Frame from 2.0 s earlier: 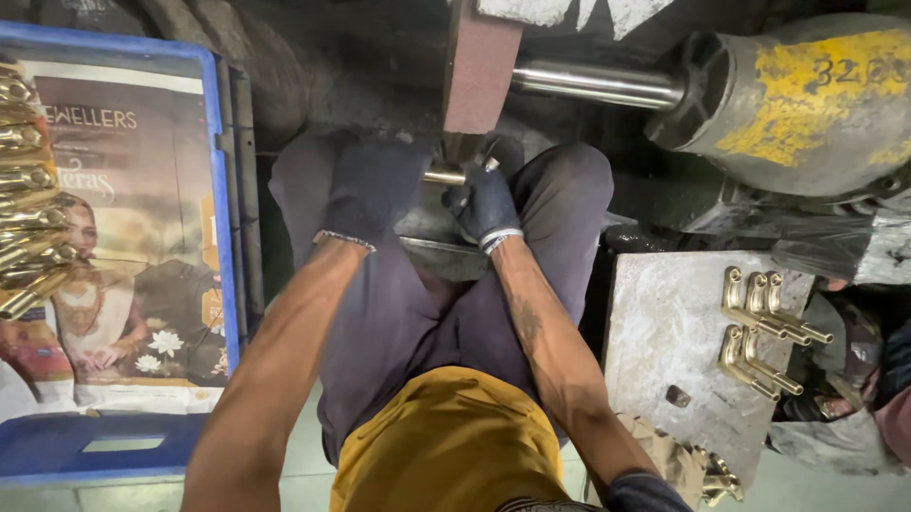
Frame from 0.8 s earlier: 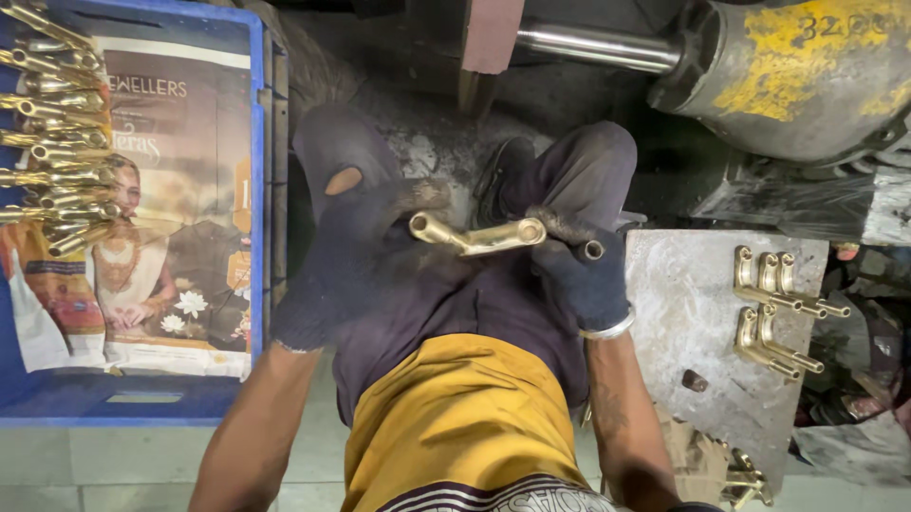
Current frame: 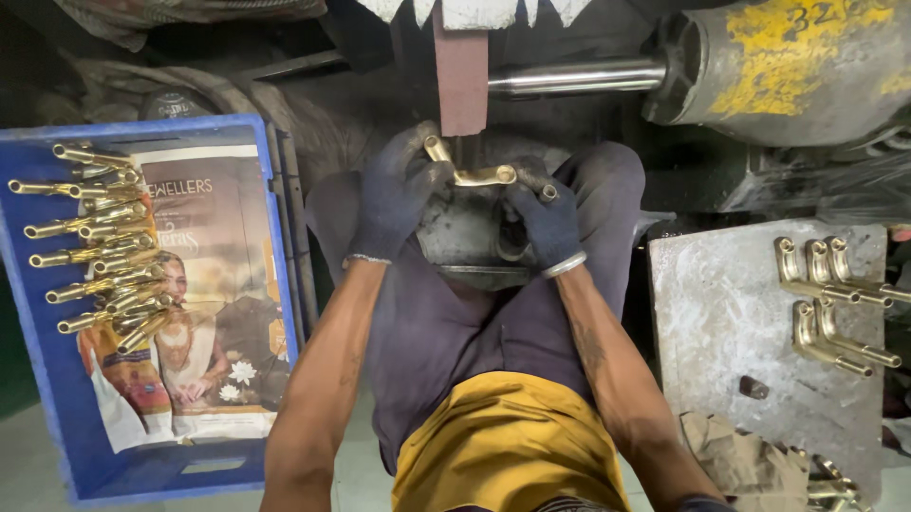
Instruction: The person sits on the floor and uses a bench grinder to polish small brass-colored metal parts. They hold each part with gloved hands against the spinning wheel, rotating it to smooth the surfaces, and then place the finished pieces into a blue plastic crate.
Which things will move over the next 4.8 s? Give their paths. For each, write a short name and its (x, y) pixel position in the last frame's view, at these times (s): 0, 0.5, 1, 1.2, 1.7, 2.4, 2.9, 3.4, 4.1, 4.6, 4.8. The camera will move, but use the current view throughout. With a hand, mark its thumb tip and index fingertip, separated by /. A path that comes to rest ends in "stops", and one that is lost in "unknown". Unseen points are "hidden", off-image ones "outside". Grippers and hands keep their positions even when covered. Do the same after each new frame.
brass lever handle: (467, 175) (448, 173) (448, 173) (449, 174) (450, 169) (456, 238) (458, 259) (438, 207) (447, 204) (543, 291) (603, 307)
short steel rod: (539, 186) (522, 185) (525, 180) (524, 181) (524, 174) (553, 235) (582, 264) (504, 185) (492, 162) (717, 298) (761, 323)
left hand: (446, 169)/(432, 128) (431, 148)/(419, 112) (434, 133)/(423, 102) (430, 129)/(424, 106) (433, 124)/(426, 107) (424, 263)/(401, 230) (425, 280)/(399, 252) (410, 211)/(399, 198) (412, 203)/(409, 207) (492, 277)/(505, 271) (546, 304)/(530, 279)
right hand: (511, 188)/(502, 183) (495, 185)/(491, 177) (498, 176)/(490, 187) (499, 175)/(491, 183) (499, 167)/(491, 179) (510, 250)/(503, 221) (527, 273)/(524, 241) (479, 195)/(471, 184) (466, 185)/(464, 176) (695, 295)/(707, 285) (757, 316)/(775, 313)

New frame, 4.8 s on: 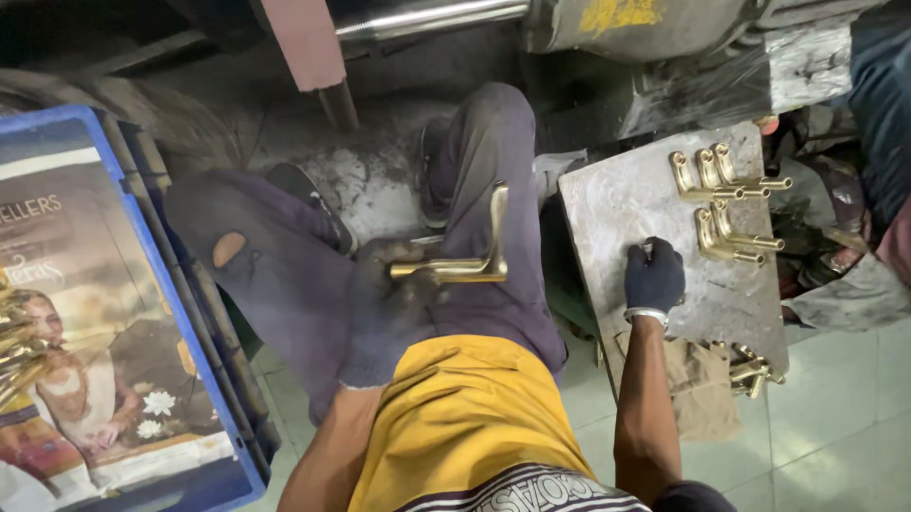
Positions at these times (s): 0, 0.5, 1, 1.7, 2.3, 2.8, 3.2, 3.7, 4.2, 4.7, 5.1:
brass lever handle: (481, 266) (526, 261) (420, 229) (324, 143) (328, 159) (369, 244) (321, 214) (326, 177) (332, 193) (321, 184) (333, 196)
short steel rod: (646, 250) (633, 285) stops
left hand: (427, 275)/(407, 254) (477, 277)/(464, 263) (358, 278)/(357, 240) (301, 173)/(313, 173) (307, 166)/(322, 178) (300, 258)/(313, 233) (300, 200)/(316, 191) (316, 154)/(330, 150) (315, 175)/(330, 173) (311, 172)/(319, 159) (317, 179)/(329, 171)
right hand: (636, 245)/(650, 238) (515, 294)/(500, 244) (422, 249)/(416, 228) (350, 165)/(340, 137) (329, 182)/(331, 171) (363, 316)/(349, 287) (297, 271)/(296, 274) (292, 204)/(297, 203) (310, 223)/(311, 218) (307, 216)/(307, 211) (310, 222)/(307, 213)

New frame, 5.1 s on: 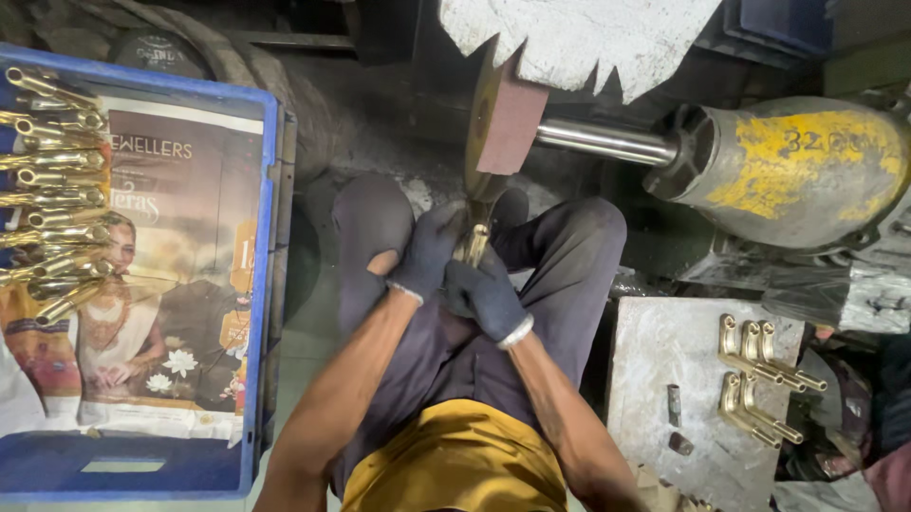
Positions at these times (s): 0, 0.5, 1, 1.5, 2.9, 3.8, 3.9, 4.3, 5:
brass lever handle: (475, 243) (471, 235) (482, 317) (517, 344) (519, 278) (492, 260) (485, 239) (475, 218) (468, 212)
left hand: (461, 220)/(469, 214) (458, 208)/(462, 201) (466, 296)/(482, 288) (463, 371)/(483, 350) (471, 320)/(476, 286) (460, 271)/(461, 247) (457, 260)/(454, 234) (455, 245)/(448, 218) (451, 250)/(443, 232)
right hand: (454, 264)/(455, 255) (448, 261)/(454, 256) (453, 364)/(454, 352) (525, 369)/(521, 336) (512, 306)/(510, 286) (546, 308)/(548, 244) (534, 278)/(539, 225) (523, 248)/(530, 202) (513, 222)/(503, 210)

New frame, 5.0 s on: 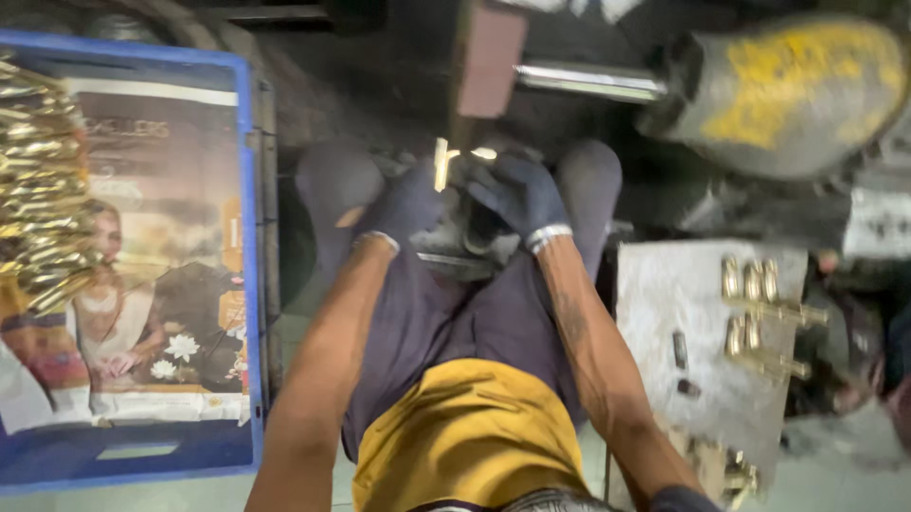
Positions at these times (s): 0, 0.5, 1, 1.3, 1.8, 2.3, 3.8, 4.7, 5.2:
brass lever handle: (453, 156) (569, 292) (577, 315) (534, 314) (491, 297) (479, 228) (461, 149) (458, 150) (453, 152)
short steel rod: (679, 350) (659, 340) (628, 325) (597, 311) (561, 260) (531, 220) (514, 137) (498, 152) (492, 155)
left hand: (438, 196)/(430, 180) (532, 274)/(551, 247) (541, 296)/(563, 266) (489, 306)/(513, 270) (458, 316)/(463, 278) (407, 233)/(409, 199) (406, 154)/(412, 147) (406, 147)/(415, 149) (407, 144)/(417, 146)
right hand: (499, 162)/(489, 152) (697, 321)/(732, 308) (687, 329)/(695, 312) (609, 331)/(614, 297) (540, 327)/(522, 289) (536, 231)/(532, 212) (505, 148)/(500, 144) (504, 151)/(502, 150) (503, 147)/(500, 154)

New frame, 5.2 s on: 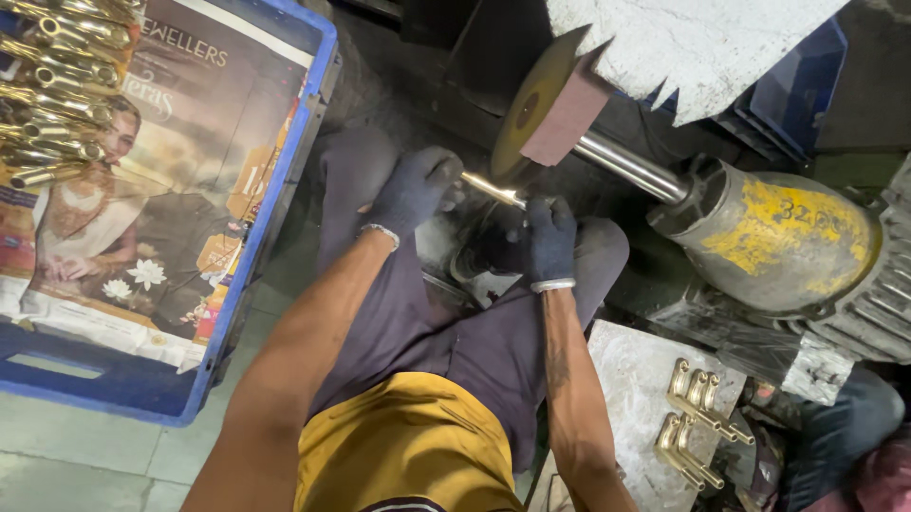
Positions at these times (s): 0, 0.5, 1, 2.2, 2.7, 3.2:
left hand: (457, 166)/(463, 172) (449, 164)/(455, 172) (458, 168)/(462, 176) (450, 168)/(455, 174) (458, 167)/(456, 182) (455, 162)/(444, 185)

